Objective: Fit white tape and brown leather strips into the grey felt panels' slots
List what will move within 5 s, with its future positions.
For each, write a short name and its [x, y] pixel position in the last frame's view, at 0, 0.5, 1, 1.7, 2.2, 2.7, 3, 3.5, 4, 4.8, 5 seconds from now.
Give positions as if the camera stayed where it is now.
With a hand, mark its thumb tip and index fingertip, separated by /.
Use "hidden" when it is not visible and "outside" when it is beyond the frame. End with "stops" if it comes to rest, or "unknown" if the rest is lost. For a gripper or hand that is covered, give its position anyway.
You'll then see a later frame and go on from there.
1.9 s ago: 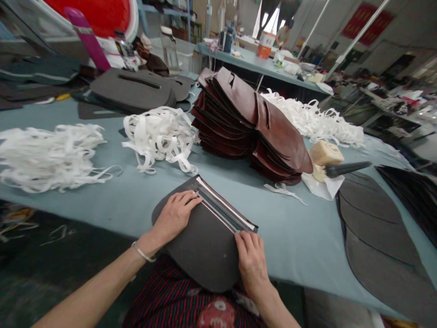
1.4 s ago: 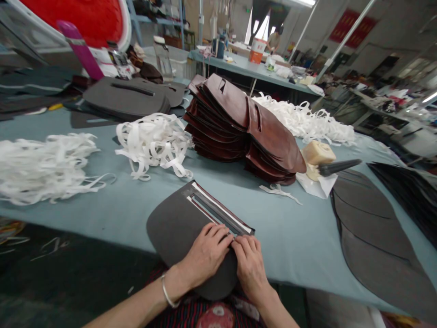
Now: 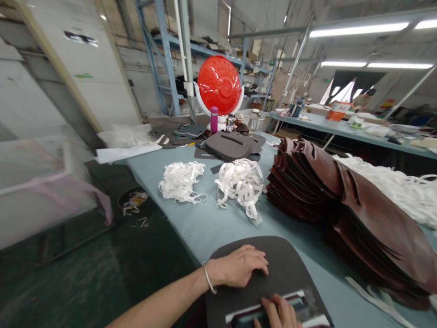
grey felt panel with brown leather face: [273, 278] [270, 275] [270, 275] [270, 275] [270, 275] [270, 275] [270, 275] [270, 275] [270, 275] [271, 266] [273, 264]
white tape strip: hidden [197, 194] [218, 229] [292, 272] [272, 305] [263, 297] [263, 298] [264, 299] [263, 297] [253, 277] [256, 280]
left hand: [253, 272]/[269, 278] [195, 202]/[193, 189] [200, 205]/[202, 195] [280, 268]/[287, 256] [249, 281]/[246, 292] [230, 265]/[228, 271] [229, 265]/[227, 270] [231, 267]/[234, 268] [233, 302]/[249, 286] [253, 300]/[266, 287] [237, 274]/[253, 269]

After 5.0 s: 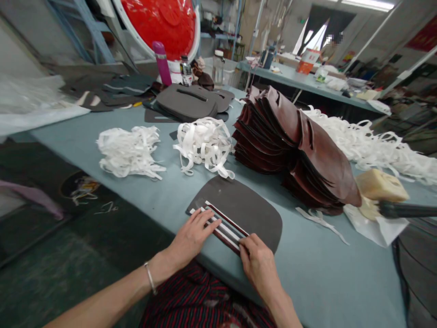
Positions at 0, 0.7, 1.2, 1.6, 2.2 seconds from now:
white tape strip: [224, 230] [220, 224] [233, 238] [221, 231] [221, 226]
left hand: [205, 230]/[220, 222] [200, 218]/[207, 214] [200, 219]/[208, 207] [202, 221]/[208, 210] [203, 220]/[209, 213]
right hand: [245, 244]/[239, 246] [243, 234]/[242, 238] [209, 217]/[203, 212] [243, 256]/[236, 243] [228, 233]/[222, 223]

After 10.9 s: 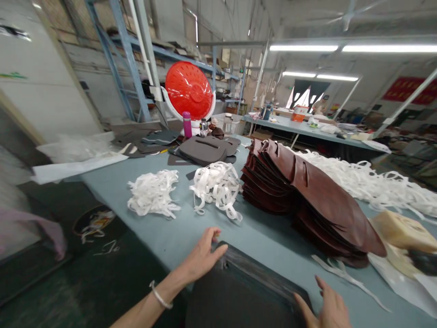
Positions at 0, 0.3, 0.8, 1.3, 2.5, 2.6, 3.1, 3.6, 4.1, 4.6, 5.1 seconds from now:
grey felt panel with brown leather face: [246, 296] outside stops
white tape strip: hidden hidden [249, 220] [246, 219] [258, 251] [266, 273] [257, 283] [258, 291] [266, 300] [261, 273] [260, 270]
left hand: [223, 245]/[221, 232] [221, 217]/[224, 200] [226, 209]/[228, 208] [223, 209]/[225, 207] [253, 245]/[249, 256] [263, 265]/[259, 276] [233, 258]/[232, 257] [232, 265]/[234, 262] [258, 294]/[258, 306] [230, 251]/[228, 256] [227, 247]/[223, 253]
right hand: [296, 291]/[310, 277] [235, 216]/[228, 204] [262, 234]/[258, 236] [254, 231]/[255, 235] [295, 284]/[299, 294] [288, 279]/[282, 270] [292, 307]/[286, 310] [302, 318]/[289, 313] [282, 312]/[285, 325] [298, 296]/[298, 305] [302, 293]/[303, 306]

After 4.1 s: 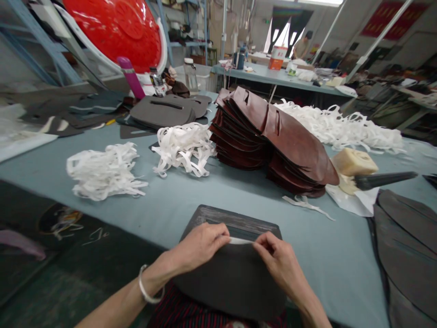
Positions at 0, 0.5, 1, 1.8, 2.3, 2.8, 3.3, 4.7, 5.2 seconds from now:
grey felt panel with brown leather face: [231, 269] [231, 269] [231, 269] [231, 269] [231, 269] [221, 253] [217, 251] [218, 260] [222, 251]
white tape strip: [240, 241] [238, 222] [238, 221] [233, 220] [230, 217] [227, 213] [242, 221] [233, 219] [237, 217]
left hand: [231, 239]/[233, 247] [206, 211]/[206, 216] [204, 208]/[201, 214] [206, 209]/[200, 211] [212, 226]/[218, 212] [208, 218]/[209, 204] [204, 213]/[212, 198] [220, 220]/[225, 210] [218, 225]/[219, 207]
right hand: [254, 245]/[257, 253] [269, 229]/[270, 235] [272, 227]/[274, 235] [274, 227]/[275, 234] [246, 229]/[240, 216] [238, 217]/[245, 217] [211, 207]/[207, 203] [266, 244]/[257, 233] [267, 238]/[258, 232]

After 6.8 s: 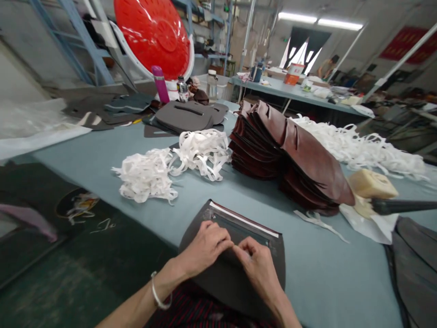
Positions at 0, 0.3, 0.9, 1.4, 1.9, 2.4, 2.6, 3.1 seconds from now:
white tape strip: [233, 245] [241, 244] [241, 233] [240, 233] [243, 234] [241, 233] [240, 232] [233, 229]
left hand: [232, 243]/[231, 245] [222, 232]/[221, 238] [210, 218]/[211, 222] [209, 218]/[210, 223] [211, 229]/[220, 222] [222, 240]/[234, 230] [230, 244]/[243, 233] [216, 223]/[219, 211]
right hand: [237, 245]/[238, 256] [264, 251]/[260, 256] [270, 247]/[269, 254] [270, 246]/[270, 254] [276, 250]/[273, 255] [275, 250]/[272, 251] [264, 251]/[256, 239] [249, 238]/[244, 239]

